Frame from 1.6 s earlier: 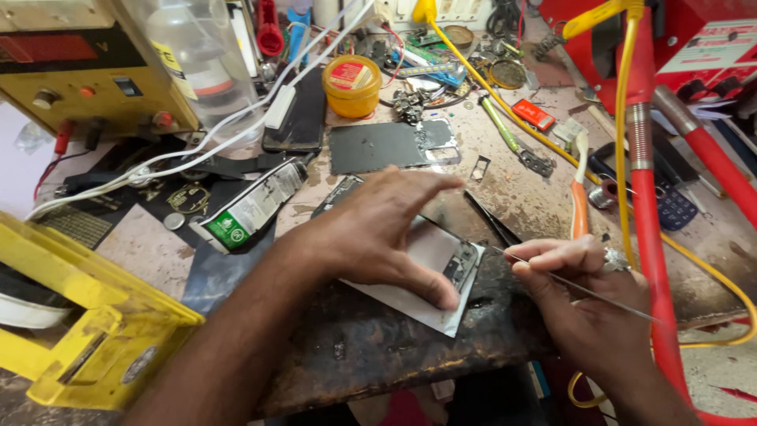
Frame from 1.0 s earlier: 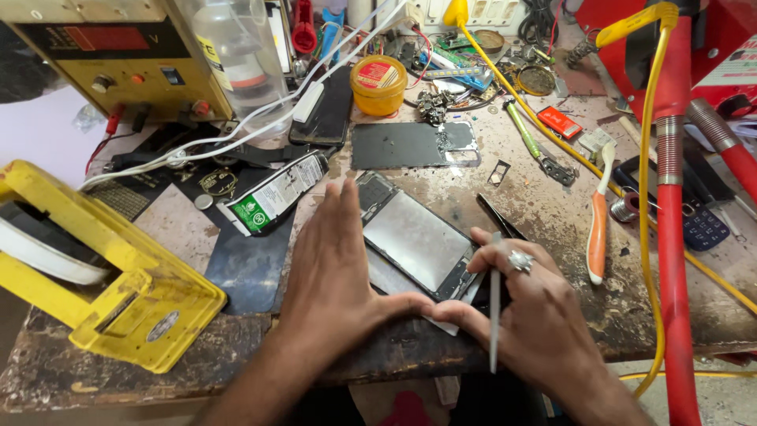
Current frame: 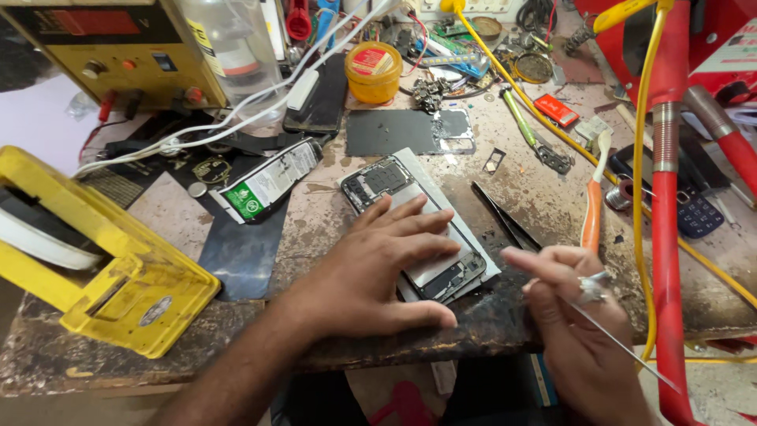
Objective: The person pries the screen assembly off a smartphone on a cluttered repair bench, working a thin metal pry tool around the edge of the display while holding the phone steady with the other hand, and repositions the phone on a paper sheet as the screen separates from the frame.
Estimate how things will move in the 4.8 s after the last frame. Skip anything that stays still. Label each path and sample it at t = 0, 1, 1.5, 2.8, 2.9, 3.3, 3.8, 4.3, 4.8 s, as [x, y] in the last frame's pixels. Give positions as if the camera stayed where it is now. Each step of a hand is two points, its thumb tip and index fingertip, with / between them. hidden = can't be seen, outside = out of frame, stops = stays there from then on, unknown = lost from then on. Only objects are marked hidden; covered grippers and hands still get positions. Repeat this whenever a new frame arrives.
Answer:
thin metal pry tool: [606, 334] [530, 239] [524, 247] [528, 249] [533, 247] [533, 248] [528, 250] [525, 254] [525, 256]
right hand: [528, 283]/[514, 252] [484, 265]/[493, 248] [484, 278]/[489, 262] [511, 257]/[507, 248] [513, 255]/[514, 245] [508, 257]/[510, 251] [500, 265]/[500, 258] stops

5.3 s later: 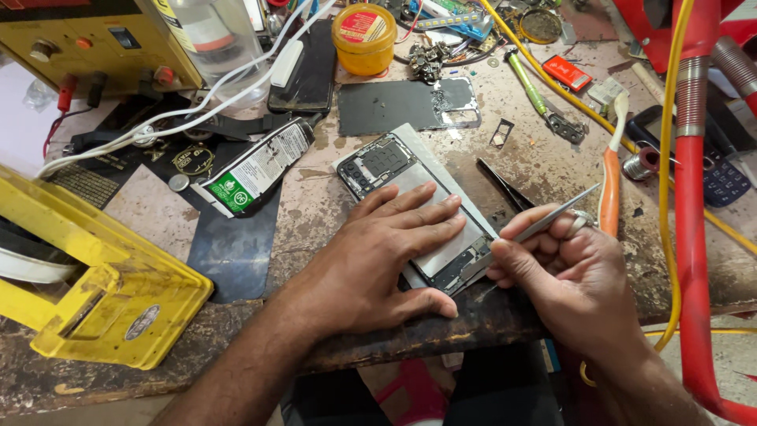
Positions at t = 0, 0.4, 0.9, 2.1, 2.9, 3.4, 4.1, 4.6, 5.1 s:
thin metal pry tool: [531, 231] [539, 227] [530, 221] [508, 240] [509, 245] [516, 240] [547, 213] [587, 236] [579, 279]
right hand: [503, 248]/[507, 237] [509, 243]/[513, 233] [499, 241]/[503, 231] [480, 259]/[485, 246] [480, 264]/[484, 250] [489, 254]/[491, 243] [503, 236]/[504, 233] [535, 239]/[546, 232] [519, 271]/[525, 255]

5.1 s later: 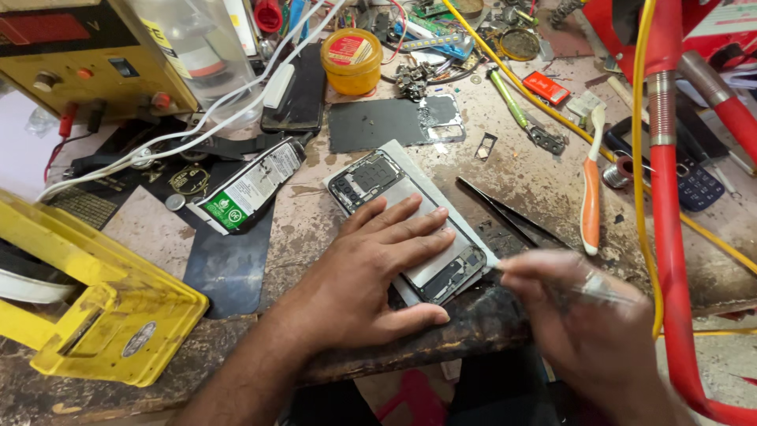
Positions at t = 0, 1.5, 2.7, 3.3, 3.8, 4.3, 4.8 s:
thin metal pry tool: [568, 285] [509, 354] [542, 339] [549, 344] [558, 333] [551, 305] [581, 316]
left hand: [441, 320]/[450, 234] [476, 336]/[453, 211] [472, 340]/[457, 212] [460, 340]/[455, 216] [455, 341]/[457, 213] [465, 324]/[463, 208] [467, 315]/[437, 168]
right hand: [511, 279]/[515, 263] [505, 318]/[492, 309] [514, 301]/[507, 289] [518, 311]/[503, 294] [531, 312]/[508, 292] [521, 298]/[509, 282] [532, 293]/[527, 283]

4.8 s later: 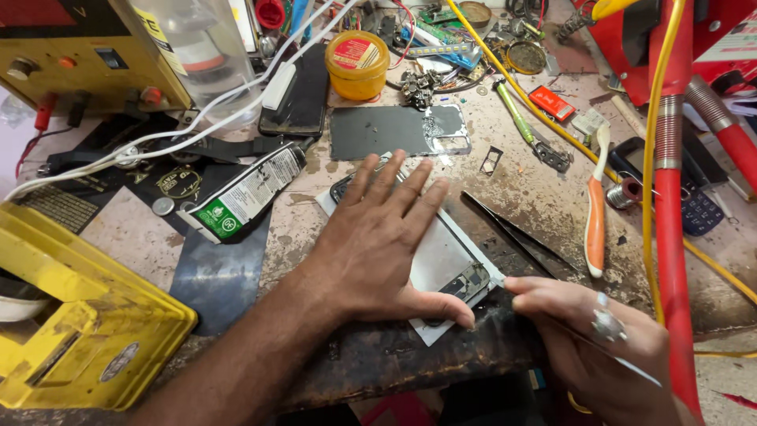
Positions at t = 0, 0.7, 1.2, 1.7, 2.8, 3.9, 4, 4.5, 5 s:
thin metal pry tool: [576, 334] [551, 352] [556, 350] [539, 323] [553, 334] [534, 340] [523, 324] [557, 348] [569, 329]
left hand: [462, 328]/[436, 177] [451, 340]/[436, 175] [460, 317]/[402, 163] [456, 314]/[405, 163] [457, 317]/[410, 161] [461, 313]/[407, 163] [462, 311]/[410, 159] [463, 314]/[409, 161] [460, 318]/[411, 160]
right hand: [528, 308]/[524, 299] [520, 331]/[511, 321] [517, 313]/[504, 305] [513, 313]/[505, 300] [506, 304]/[497, 293] [497, 298]/[504, 290] [489, 285]/[495, 277] [499, 309]/[507, 301] [502, 303]/[508, 293]

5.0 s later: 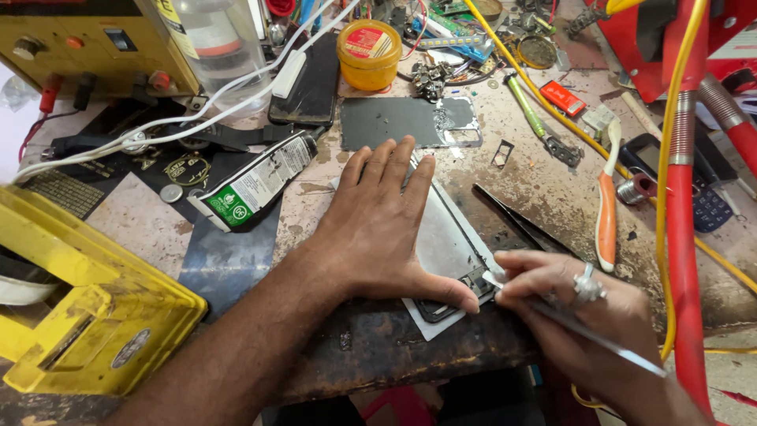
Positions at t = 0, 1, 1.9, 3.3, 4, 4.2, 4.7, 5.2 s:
thin metal pry tool: [574, 325] [553, 315] [533, 271] [513, 233] [499, 213] [519, 247] [498, 219] [470, 190]
left hand: [465, 313]/[418, 154] [463, 301]/[414, 155] [463, 295]/[415, 151] [463, 295]/[414, 150] [464, 296]/[413, 146] [464, 298]/[415, 129] [464, 298]/[415, 128] [467, 300]/[413, 123]
right hand: [507, 299]/[514, 288] [509, 288]/[508, 276] [486, 263]/[494, 253] [473, 238]/[478, 228] [466, 220]/[467, 211] [473, 236]/[481, 228] [451, 212]/[455, 207] [448, 193]/[441, 183]

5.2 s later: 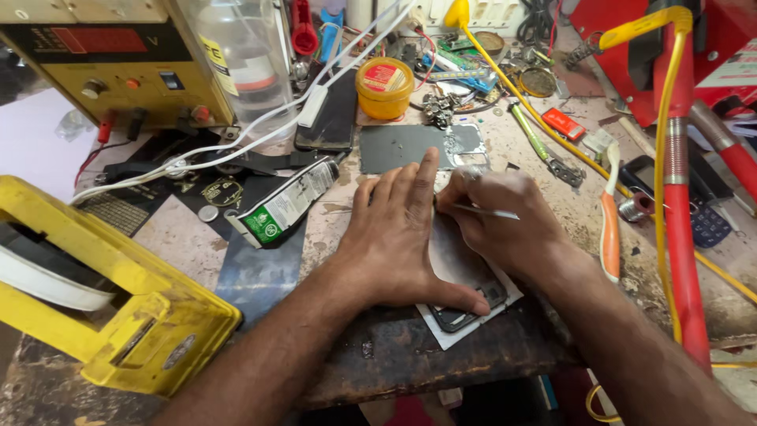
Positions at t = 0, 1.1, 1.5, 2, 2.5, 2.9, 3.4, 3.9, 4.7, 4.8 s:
thin metal pry tool: [478, 209] [494, 212] [487, 206] [479, 200] [492, 224] [477, 186] [483, 199] [582, 211] [602, 288] [605, 287]
left hand: [478, 316]/[422, 147] [475, 319]/[423, 149] [477, 319]/[422, 145] [477, 318]/[420, 145] [477, 317]/[426, 145] [478, 314]/[423, 139] [480, 312]/[423, 144] [469, 283]/[414, 136] [496, 323]/[463, 235] [492, 321]/[481, 269]
right hand: [456, 212]/[449, 203] [455, 210]/[460, 203] [457, 204]/[457, 202] [452, 208]/[451, 199] [450, 204]/[449, 199] [443, 190]/[442, 184] [449, 194]/[450, 187] [511, 203]/[522, 202] [531, 267]/[539, 257] [534, 264]/[542, 254]

